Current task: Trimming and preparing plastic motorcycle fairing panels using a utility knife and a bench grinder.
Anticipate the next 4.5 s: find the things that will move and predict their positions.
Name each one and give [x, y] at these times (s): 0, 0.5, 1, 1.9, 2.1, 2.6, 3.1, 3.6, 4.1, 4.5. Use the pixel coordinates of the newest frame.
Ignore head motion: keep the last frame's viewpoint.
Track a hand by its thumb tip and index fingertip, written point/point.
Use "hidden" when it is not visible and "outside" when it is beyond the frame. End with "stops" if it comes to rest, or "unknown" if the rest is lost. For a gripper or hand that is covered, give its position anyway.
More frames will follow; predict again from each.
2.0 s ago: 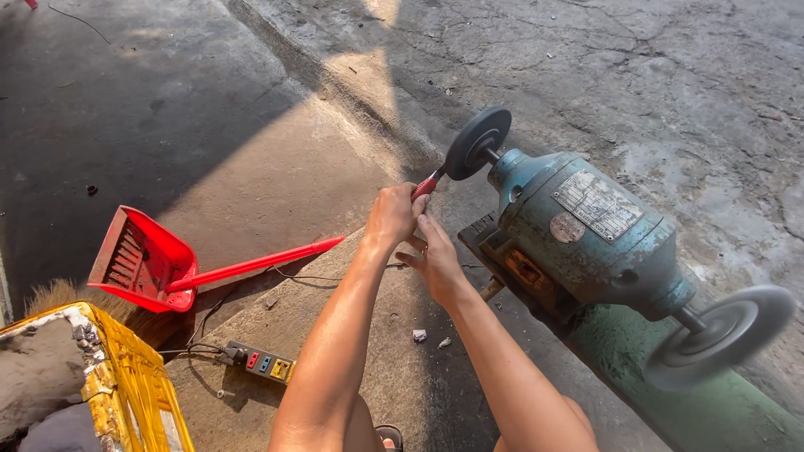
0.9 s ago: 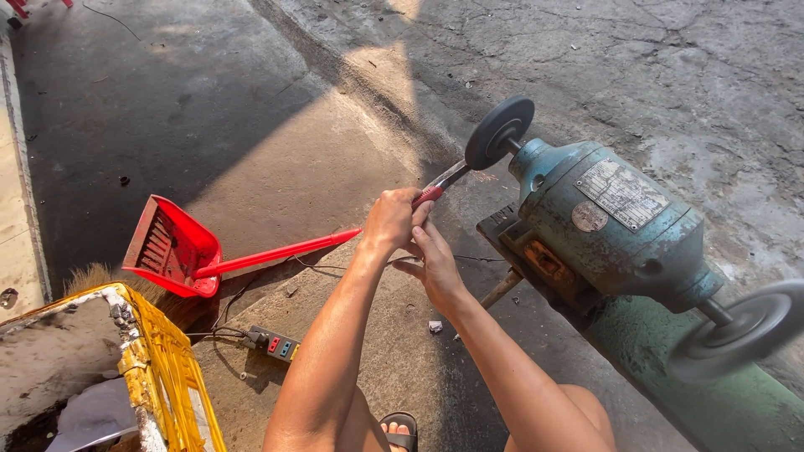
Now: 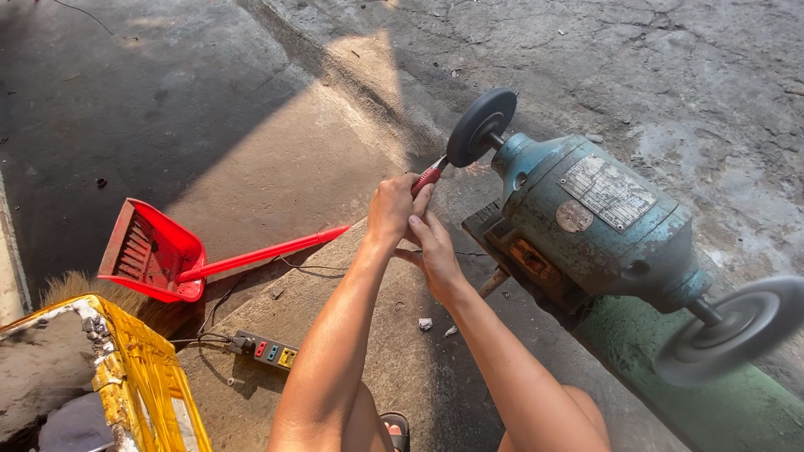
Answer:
red utility knife: [428, 178] [419, 189] [412, 185] [422, 188] [416, 196] [421, 181] [427, 184] [408, 208] [449, 201] [439, 189]
left hand: [429, 190]/[423, 184] [418, 201]/[414, 194] [414, 198]/[406, 192] [422, 201]/[416, 194] [416, 208]/[410, 200] [425, 194]/[418, 190] [429, 196]/[422, 189] [407, 221]/[404, 212] [435, 210]/[440, 204] [425, 197]/[431, 191]
right hand: [412, 219]/[409, 200] [399, 233]/[399, 209] [392, 231]/[398, 205] [399, 237]/[404, 209] [393, 244]/[398, 216] [403, 231]/[407, 206] [407, 234]/[406, 213] [384, 256]/[393, 226] [439, 209]/[440, 207] [433, 198]/[432, 195]

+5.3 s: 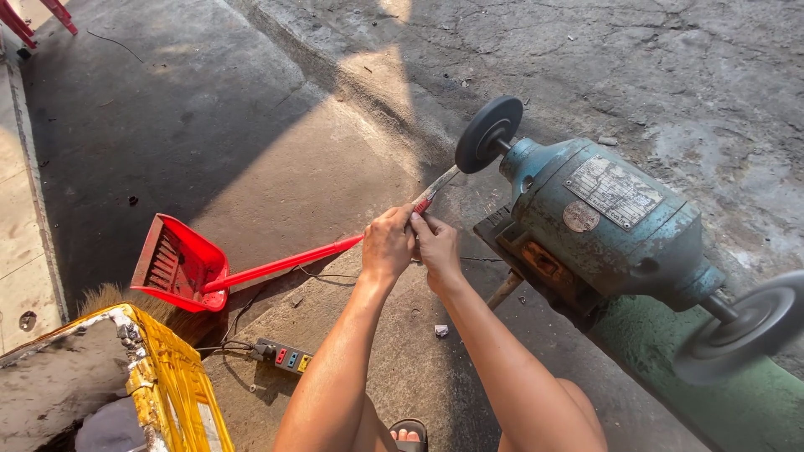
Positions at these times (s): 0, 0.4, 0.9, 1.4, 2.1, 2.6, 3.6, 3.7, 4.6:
red utility knife: [422, 206] [447, 201] [449, 191] [420, 205] [454, 189] [432, 199] [454, 190] [451, 191] [436, 191]
left hand: [411, 218]/[418, 209] [435, 210]/[441, 205] [436, 200]/[442, 195] [411, 217]/[417, 209] [443, 196]/[447, 192] [419, 209]/[426, 203] [443, 198]/[445, 199] [440, 200]/[444, 198] [430, 210]/[437, 202]
right hand: [418, 217]/[414, 214] [442, 211]/[439, 208] [445, 202]/[442, 198] [417, 216]/[413, 210] [451, 200]/[449, 196] [427, 210]/[425, 206] [452, 203]/[449, 199] [448, 205]/[446, 201] [433, 204]/[431, 203]

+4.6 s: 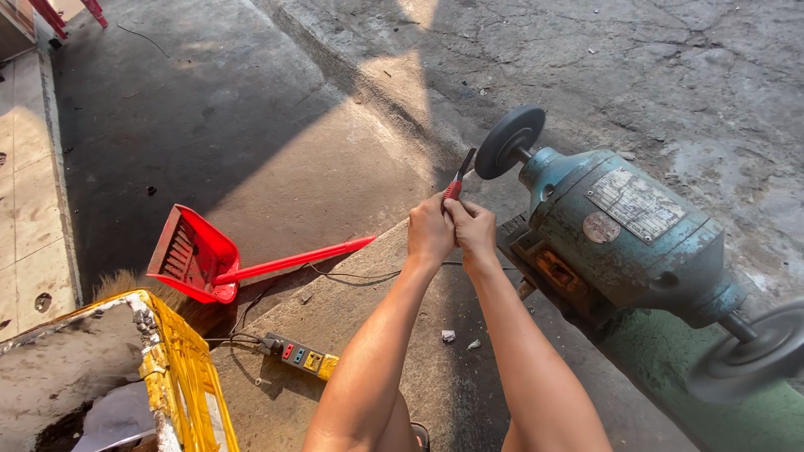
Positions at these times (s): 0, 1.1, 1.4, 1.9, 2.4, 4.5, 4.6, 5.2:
red utility knife: [454, 190] [435, 223] [434, 233] [436, 291] [459, 325] [654, 443] outside outside
left hand: [447, 207]/[454, 200] [427, 245]/[433, 231] [431, 277]/[431, 233] [289, 393]/[282, 387] [267, 374]/[270, 353] unknown
right hand: [450, 202]/[447, 201] [420, 239]/[425, 239] [425, 244]/[427, 239] [437, 303]/[429, 295] [467, 337]/[457, 322] outside/[671, 449] outside outside

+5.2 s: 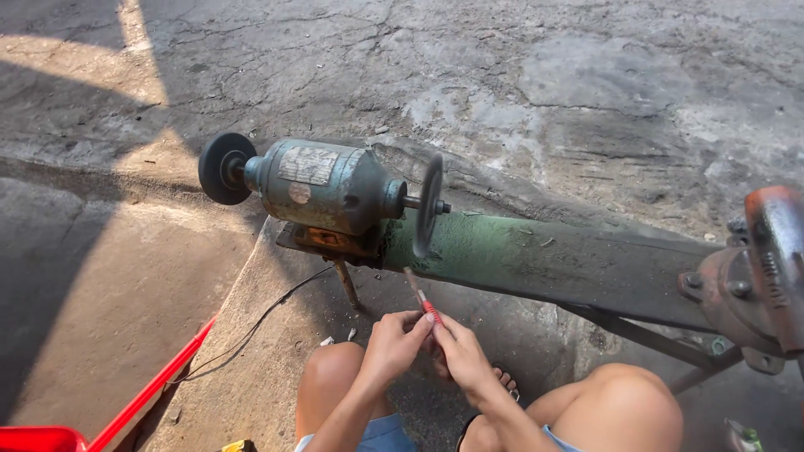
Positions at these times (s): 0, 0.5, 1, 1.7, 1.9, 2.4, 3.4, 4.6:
red utility knife: [431, 311] [443, 280] [442, 274] [472, 306] [448, 314] [416, 281] [385, 318] outside
left hand: [428, 319]/[429, 325] [441, 285]/[449, 291] [439, 277]/[445, 281] [471, 317]/[464, 317] [448, 309]/[436, 306] [410, 293]/[406, 283] [384, 344]/[376, 321] outside
right hand: [439, 327]/[425, 319] [455, 305]/[450, 276] [452, 296]/[448, 269] [473, 332]/[468, 311] [449, 322]/[432, 310] [399, 290]/[403, 283] [375, 340]/[369, 326] outside

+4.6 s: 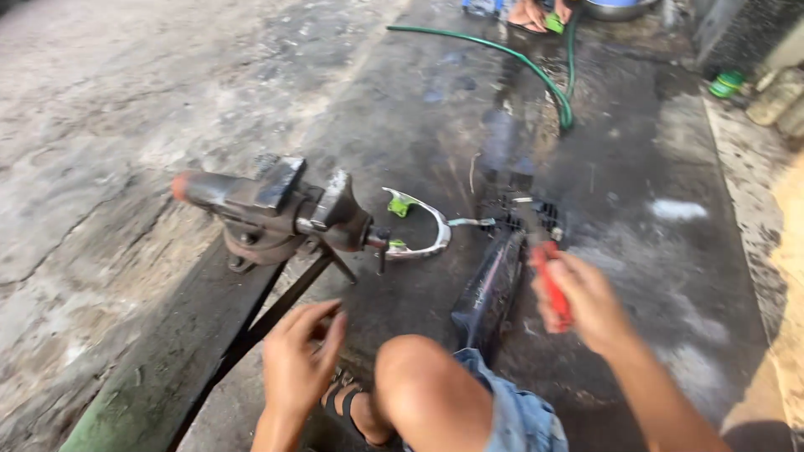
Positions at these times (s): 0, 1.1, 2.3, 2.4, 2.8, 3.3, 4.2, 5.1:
red utility knife: [545, 266] [537, 265] [567, 332] [566, 331] [555, 327] [553, 334] [553, 327] [548, 319]
black fairing panel with red stripe: [492, 286] [494, 291] [549, 283] [549, 283] [544, 288] [547, 285] [550, 286] [544, 284]
left hand: [340, 323]/[336, 308] [465, 326]/[450, 312] [553, 327]/[512, 287] [550, 325]/[510, 287] [535, 317]/[506, 295] [547, 324]/[526, 276] [550, 325]/[526, 276] [546, 319]/[518, 280]
right hand: [553, 270]/[535, 264] [542, 262]/[525, 258] [566, 336]/[565, 326] [564, 334]/[564, 325] [556, 331]/[553, 323] [553, 337]/[552, 329] [551, 331]/[550, 324] [548, 322]/[546, 317]

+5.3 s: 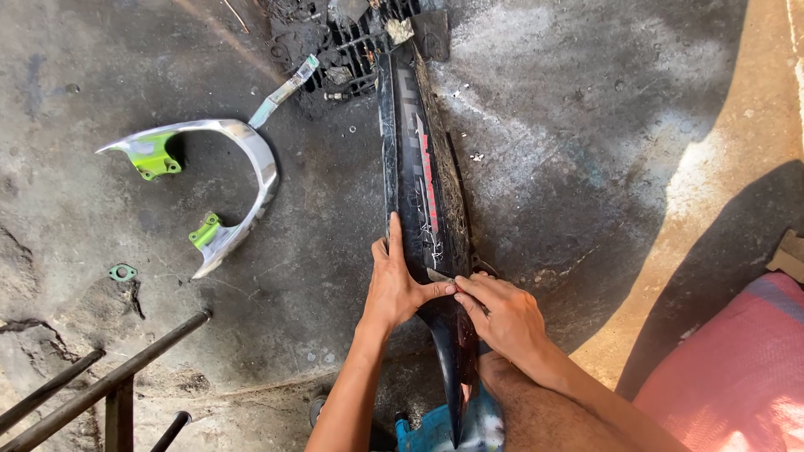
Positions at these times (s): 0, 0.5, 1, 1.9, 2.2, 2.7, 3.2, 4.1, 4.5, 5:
red utility knife: [460, 285] [461, 276] [462, 290] [464, 283] [463, 283] [464, 281] [466, 251] [470, 288] [474, 287] [462, 286]
left hand: [455, 295]/[390, 217] [457, 284]/[390, 216] [459, 297]/[389, 217] [459, 288]/[393, 216] [460, 286]/[393, 215] [460, 285]/[393, 216] [456, 266]/[391, 216] [458, 295]/[387, 218] stops
right hand: [462, 295]/[456, 281] [462, 289]/[459, 274] [466, 299]/[462, 285] [466, 292]/[464, 282] [464, 291]/[463, 280] [462, 291]/[463, 279] [463, 264]/[465, 253] [479, 300]/[466, 277] [479, 295]/[471, 276] [466, 295]/[458, 277]

